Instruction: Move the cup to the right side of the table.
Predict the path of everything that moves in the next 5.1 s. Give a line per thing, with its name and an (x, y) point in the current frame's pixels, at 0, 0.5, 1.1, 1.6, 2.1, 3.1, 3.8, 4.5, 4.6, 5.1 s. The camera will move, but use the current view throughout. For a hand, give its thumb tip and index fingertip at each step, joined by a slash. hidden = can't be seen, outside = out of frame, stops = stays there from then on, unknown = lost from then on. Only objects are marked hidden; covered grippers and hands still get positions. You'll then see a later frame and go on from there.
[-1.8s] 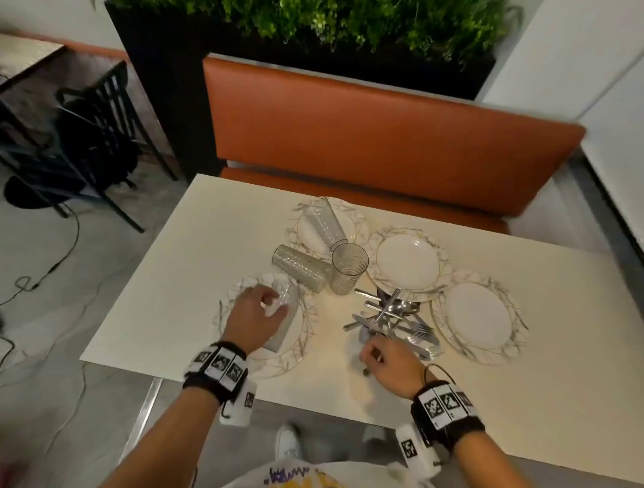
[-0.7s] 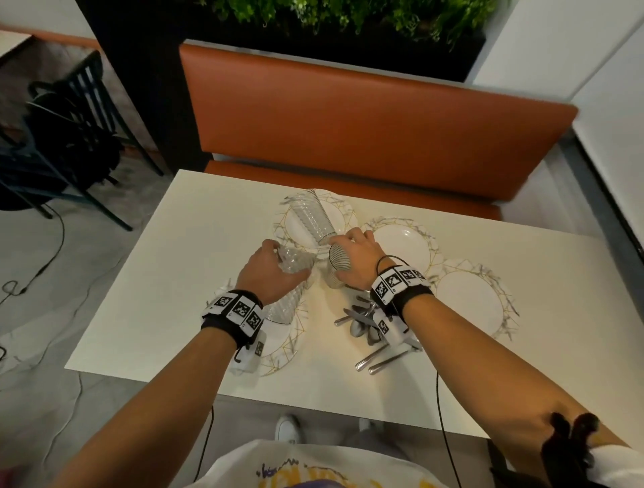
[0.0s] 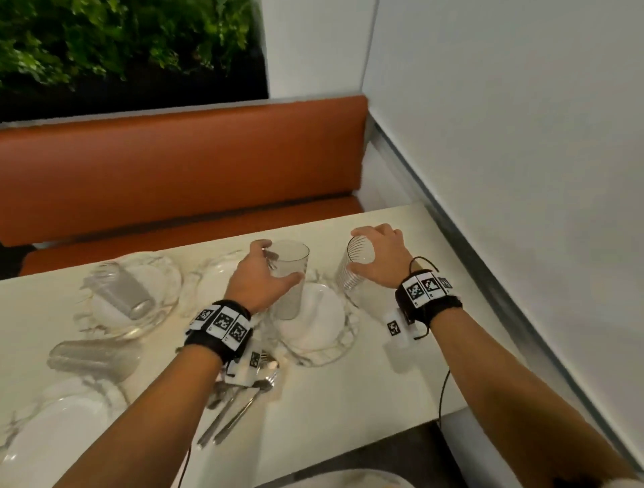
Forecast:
clear ribbed glass: (288, 277) (376, 243) (393, 228) stops
clear ribbed glass: (356, 262) (418, 244) (423, 222) (426, 217) stops
clear ribbed glass: (96, 358) (96, 358) (96, 358) (96, 358) (96, 358) (102, 355) (31, 337) (114, 282) (155, 272) (344, 252)
clear ribbed glass: (121, 290) (121, 290) (121, 290) (121, 290) (121, 290) (121, 290) (102, 283) (188, 259) (230, 257) (406, 262)
left hand: (302, 273)/(270, 244) (391, 248)/(365, 220) (408, 235)/(386, 212) (409, 240)/(377, 208) (300, 261)/(299, 256) (112, 371)/(121, 332) (30, 338)/outside (117, 280)/(84, 263) (161, 271)/(131, 251) (356, 264)/(331, 234)
right hand: (348, 266)/(354, 236) (414, 245)/(428, 221) (421, 223)/(433, 200) (425, 219)/(441, 194) (336, 235)/(329, 227) (136, 311)/(127, 315) (85, 294)/(100, 260) (166, 265)/(192, 221) (212, 265)/(234, 222) (398, 270)/(421, 238)

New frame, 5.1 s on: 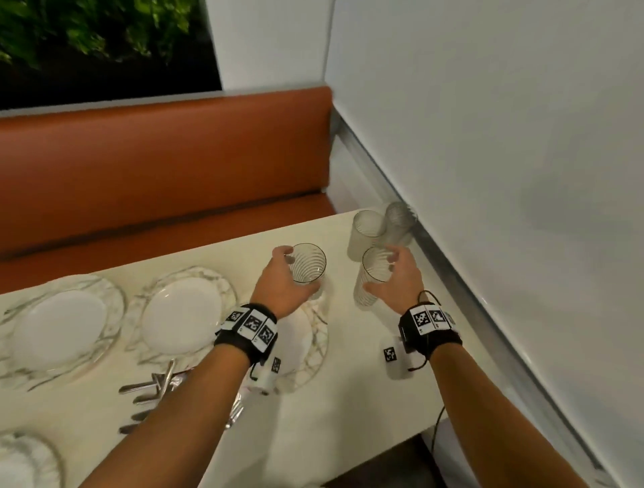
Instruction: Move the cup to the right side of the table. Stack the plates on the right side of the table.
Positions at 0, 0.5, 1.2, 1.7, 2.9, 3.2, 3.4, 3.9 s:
clear ribbed glass: (307, 269) (357, 270) (369, 263) (368, 256) (385, 258) stops
clear ribbed glass: (374, 275) (407, 270) (408, 257) (404, 252) (412, 253) stops
white marbled plate: (182, 315) (182, 315) (182, 315) (182, 315) (182, 315) (183, 315) (184, 311) (194, 283)
left hand: (319, 284)/(291, 250) (376, 284)/(347, 254) (395, 269)/(357, 254) (395, 262)/(360, 246) (136, 362)/(138, 356) (86, 365)/(90, 358) (84, 356)/(89, 350) (119, 309)/(114, 310)
right hand: (365, 286)/(389, 250) (402, 280)/(422, 249) (406, 258)/(431, 240) (402, 252)/(428, 235) (224, 323)/(244, 309) (216, 331)/(239, 317) (227, 315)/(229, 321) (247, 256)/(245, 252)

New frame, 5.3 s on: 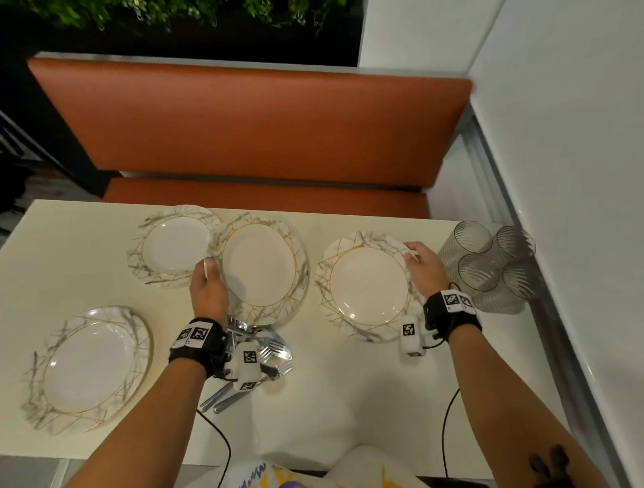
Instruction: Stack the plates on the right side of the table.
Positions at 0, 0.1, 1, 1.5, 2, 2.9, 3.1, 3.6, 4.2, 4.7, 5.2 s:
white marbled plate: (369, 285) (364, 280) (183, 264) (95, 265) (81, 258) hidden hidden hidden hidden hidden hidden
white marbled plate: (259, 266) (268, 269) (198, 271) (100, 270) (85, 263) hidden hidden hidden hidden hidden hidden
white marbled plate: (177, 246) (177, 246) (177, 246) (201, 246) (223, 241) (198, 270) (190, 282) (120, 313) (80, 313) (98, 296) (139, 310)
white marbled plate: (89, 367) (89, 367) (89, 367) (89, 367) (89, 367) (89, 367) (89, 367) (89, 367) (85, 371) (165, 349) (144, 327)
left hand: (210, 261)/(219, 260) (220, 263)/(225, 258) (115, 262)/(129, 272) (24, 267)/(24, 269) (13, 258)/(10, 256) (88, 271)/(99, 265) (78, 287)/(90, 287) (22, 331)/(2, 328) outside outside (47, 313)/(55, 294)
right hand: (407, 255)/(401, 248) (405, 248)/(398, 242) (232, 260)/(239, 248) (210, 257)/(230, 246) (236, 237)/(242, 233) (228, 252)/(231, 243) (220, 263)/(221, 250) (155, 285)/(153, 279) (142, 357)/(139, 362) (219, 307)/(219, 304) (207, 316)/(204, 320)

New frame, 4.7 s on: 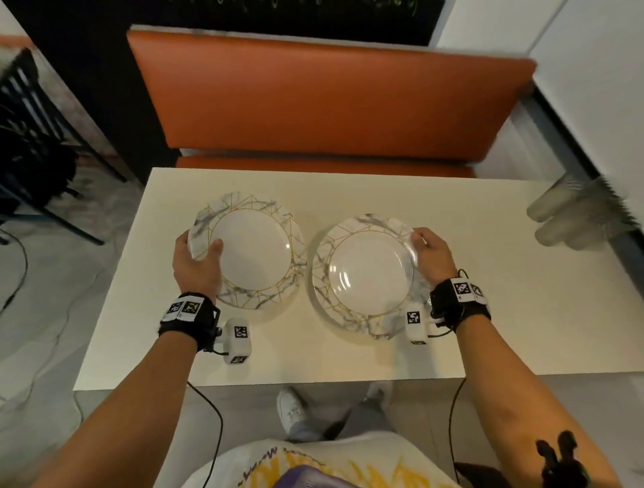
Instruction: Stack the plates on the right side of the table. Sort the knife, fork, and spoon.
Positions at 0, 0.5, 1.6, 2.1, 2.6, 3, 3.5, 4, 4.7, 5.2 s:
white marbled plate: (249, 250) (290, 260) hidden hidden hidden hidden hidden hidden hidden hidden
white marbled plate: (370, 274) (336, 261) (466, 260) (534, 286) (574, 284) stops
left hand: (217, 239)/(195, 230) (263, 248)/(258, 234) (440, 246)/(415, 233) (516, 273)/(486, 260) (539, 277)/(532, 267) (492, 260)/(496, 259) (379, 256)/(389, 254) (358, 255)/(367, 250) (364, 250)/(371, 248) (364, 249)/(373, 247)
right hand: (414, 236)/(406, 236) (392, 249)/(384, 254) (498, 269)/(511, 258) (566, 297)/(579, 293) (611, 301)/(624, 291) (559, 276)/(556, 266) (425, 263)/(421, 260) (409, 267)/(407, 265) (415, 274)/(417, 273) (424, 281)/(419, 264)

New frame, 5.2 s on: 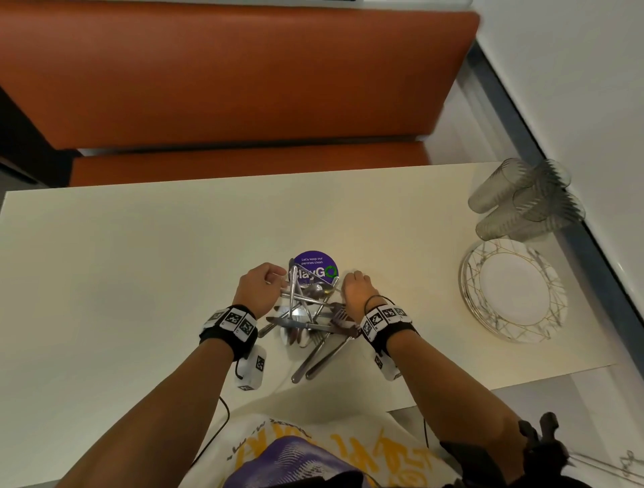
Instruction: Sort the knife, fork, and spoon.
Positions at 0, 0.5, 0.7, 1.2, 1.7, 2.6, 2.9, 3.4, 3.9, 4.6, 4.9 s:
steel table knife: (320, 279) (348, 251) (344, 246) (266, 265) (237, 297) (270, 281) (268, 284) (273, 282) (250, 292) (245, 300) (244, 299)
steel table knife: (309, 326) (309, 326) (309, 326) (309, 326) (291, 320) (277, 278) (274, 280) (275, 279) hidden hidden hidden
steel spoon: (291, 300) (291, 300) (291, 300) (291, 300) (291, 300) (291, 300) (291, 300) (291, 300) (291, 300) (309, 311) (320, 317)
left hand: (274, 279)/(285, 276) (303, 249)/(309, 241) (332, 258)/(333, 245) (269, 271)/(274, 273) (234, 297)/(244, 296) (268, 283)/(280, 284) (265, 286)/(280, 289) (269, 280)/(287, 281) (252, 302)/(253, 309) (244, 309)/(252, 315) (237, 305)/(253, 309)
right hand: (352, 302)/(348, 281) (382, 247)/(370, 243) (352, 240)/(349, 233) (325, 267)/(314, 262) (299, 333)/(303, 318) (273, 264)/(281, 267) (285, 253)/(285, 255) (283, 253)/(285, 250) (294, 315)/(286, 305) (287, 312)/(295, 304) (289, 313)/(294, 305)

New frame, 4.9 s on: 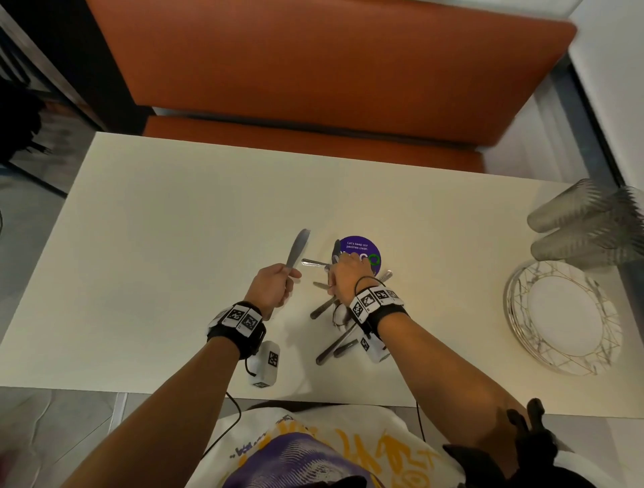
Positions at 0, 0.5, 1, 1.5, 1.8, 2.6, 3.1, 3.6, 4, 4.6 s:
steel table knife: (288, 268) (291, 264) (296, 250) (320, 243) (322, 248) (313, 249) (293, 252) (289, 253) (290, 252) (304, 223)
steel table knife: (336, 254) (340, 245) (344, 236) (329, 237) (324, 244) hidden hidden hidden hidden hidden
steel table knife: hidden (340, 276) (340, 276) (340, 276) (340, 276) (340, 276) (340, 276) (331, 257) (333, 250) (359, 212)
left hand: (283, 270)/(297, 278) (287, 268)/(302, 274) (292, 253)/(308, 258) (316, 241)/(330, 249) (321, 244)/(337, 250) (310, 254)/(310, 259) (291, 256)/(293, 260) (289, 257)/(289, 260) (288, 256)/(295, 261) (300, 225)/(311, 236)
right hand: (329, 290)/(334, 284) (337, 265)/(335, 265) (340, 225)/(343, 226) (337, 218)/(342, 219) (334, 221)/(342, 221) (348, 219)/(347, 211) (329, 259)/(338, 259) (329, 257)/(336, 256) (330, 247)/(337, 251) (356, 197)/(356, 199)

